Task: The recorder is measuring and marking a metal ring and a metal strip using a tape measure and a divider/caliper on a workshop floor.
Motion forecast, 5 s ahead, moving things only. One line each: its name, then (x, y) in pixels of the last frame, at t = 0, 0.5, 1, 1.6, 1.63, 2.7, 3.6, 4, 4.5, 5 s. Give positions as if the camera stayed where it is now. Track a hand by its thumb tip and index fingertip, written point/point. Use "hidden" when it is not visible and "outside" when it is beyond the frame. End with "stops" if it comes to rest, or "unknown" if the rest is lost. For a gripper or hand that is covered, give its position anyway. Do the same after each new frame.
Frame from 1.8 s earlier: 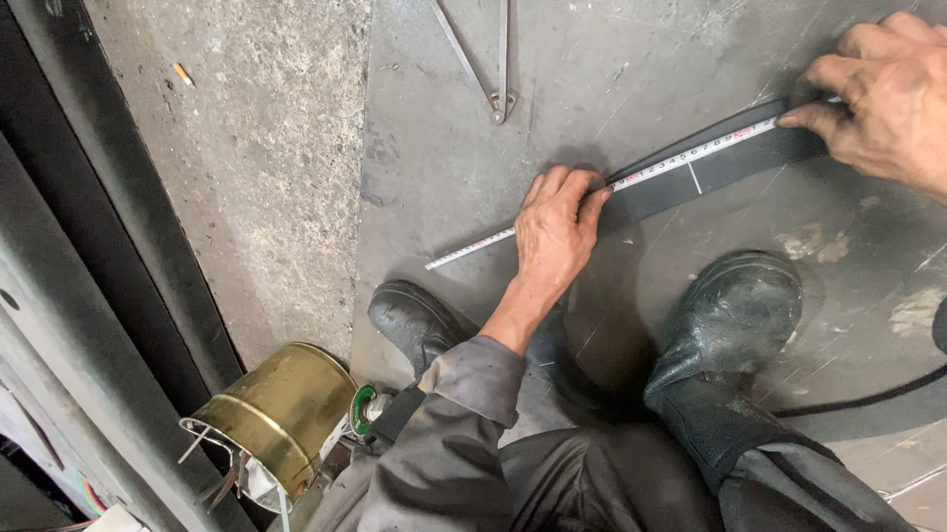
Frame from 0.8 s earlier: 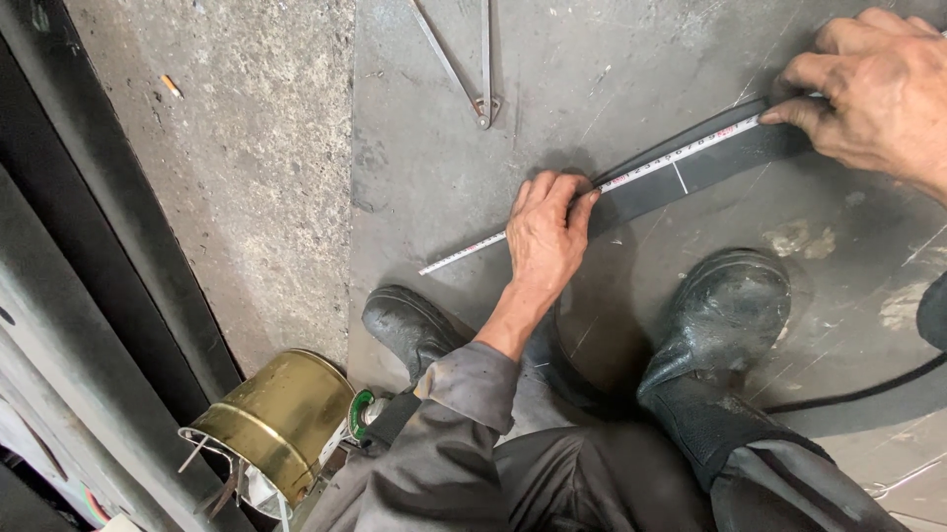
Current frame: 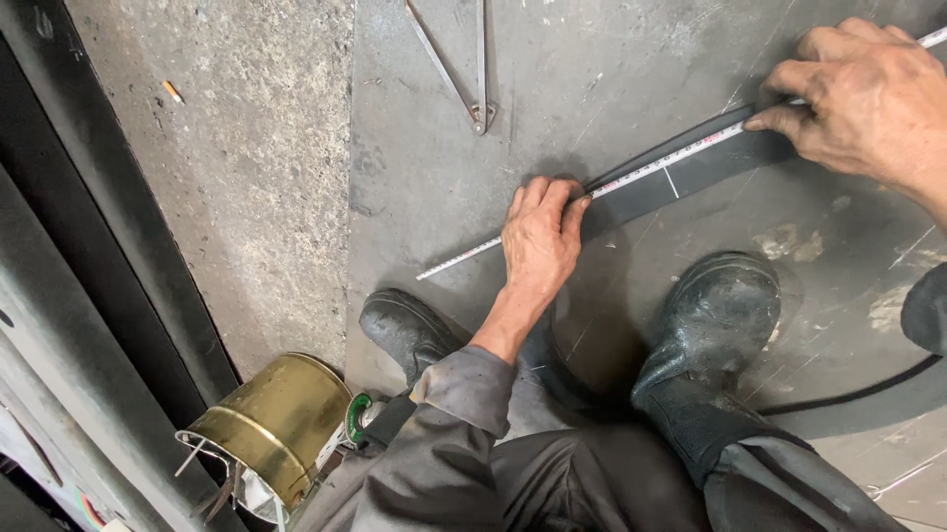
left hand: (585, 199)/(576, 189) (577, 202)/(567, 192) (581, 204)/(574, 195) (583, 206)/(576, 198) (583, 206)/(576, 198) (581, 205)/(573, 196) (619, 198)/(601, 190) (617, 198)/(601, 190) (614, 197)/(602, 189) (601, 200)/(602, 188)

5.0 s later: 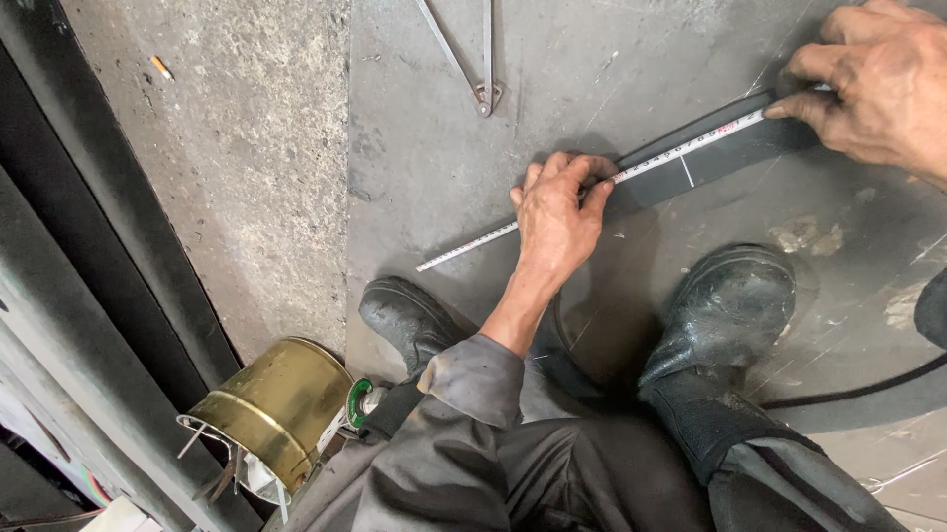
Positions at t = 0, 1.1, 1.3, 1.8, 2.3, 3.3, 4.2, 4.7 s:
long steel measuring ruler: (667, 155) (677, 148) (679, 146) (679, 144) (677, 147) (680, 144) stops
left hand: (611, 186)/(612, 174) (623, 176)/(625, 163) (627, 175)/(628, 162) (628, 173)/(629, 162) stops
right hand: (774, 122)/(796, 75) (790, 100)/(817, 73) (794, 100)/(821, 69) (796, 99)/(819, 68) (793, 104)/(816, 60) (796, 95)/(820, 68) (804, 99)/(823, 64) (805, 93)/(827, 66)

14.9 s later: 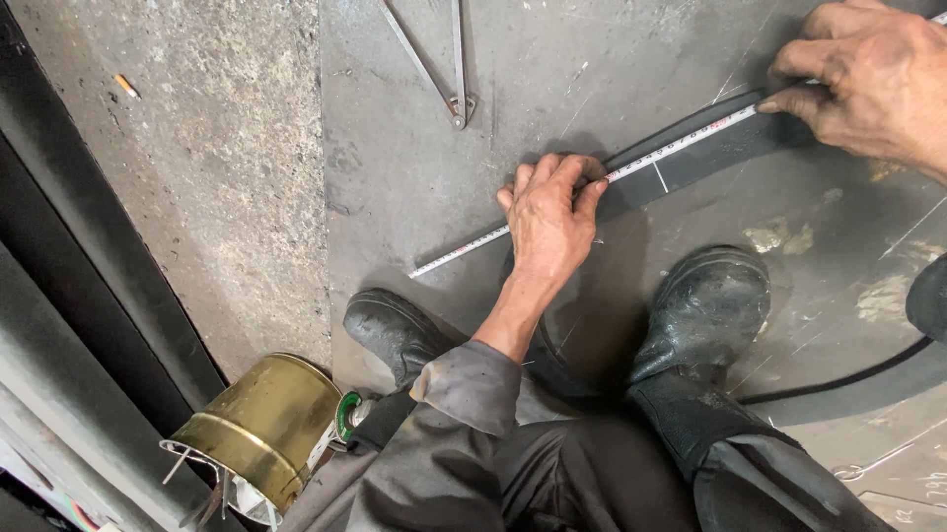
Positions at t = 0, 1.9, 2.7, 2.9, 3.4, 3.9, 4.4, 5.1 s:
long steel measuring ruler: (651, 158) (695, 132) outside outside outside outside hidden hidden
metal divider caliper: (438, 62) (438, 62) (438, 62) (438, 62) (438, 62) (450, 95) (598, 268) (620, 268)
left hand: (602, 187)/(600, 177) (559, 175)/(555, 162) (329, 77)/(324, 70) (338, 37)/(313, 25) (400, 35)/(389, 64) (426, 94)/(407, 96) (575, 280)/(559, 295) (576, 274)/(585, 270)

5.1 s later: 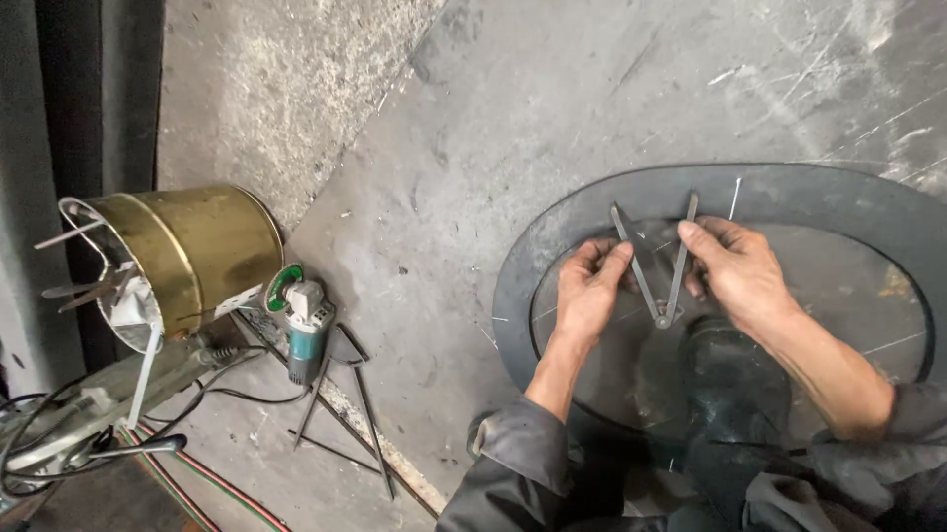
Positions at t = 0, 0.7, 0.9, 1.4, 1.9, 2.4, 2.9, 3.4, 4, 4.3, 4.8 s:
metal divider caliper: (660, 266) (656, 262) (657, 261) (641, 274) (598, 281) (597, 281) (589, 279) (596, 282) (564, 307) stops
left hand: (627, 249)/(631, 252) (623, 241)/(627, 247) (625, 240)/(630, 247) (603, 260)/(608, 260) (561, 272)/(567, 276) (558, 270)/(566, 271) (552, 266)/(562, 270) (561, 271)/(567, 276) (529, 303)/(536, 306) stops
right hand: (684, 225)/(672, 239) (682, 220)/(669, 236) (679, 216)/(668, 233) (653, 228)/(645, 241) (602, 239)/(600, 254) (602, 237)/(600, 252) (596, 235)/(594, 251) (597, 230)/(597, 248) (549, 264)/(557, 272) stops

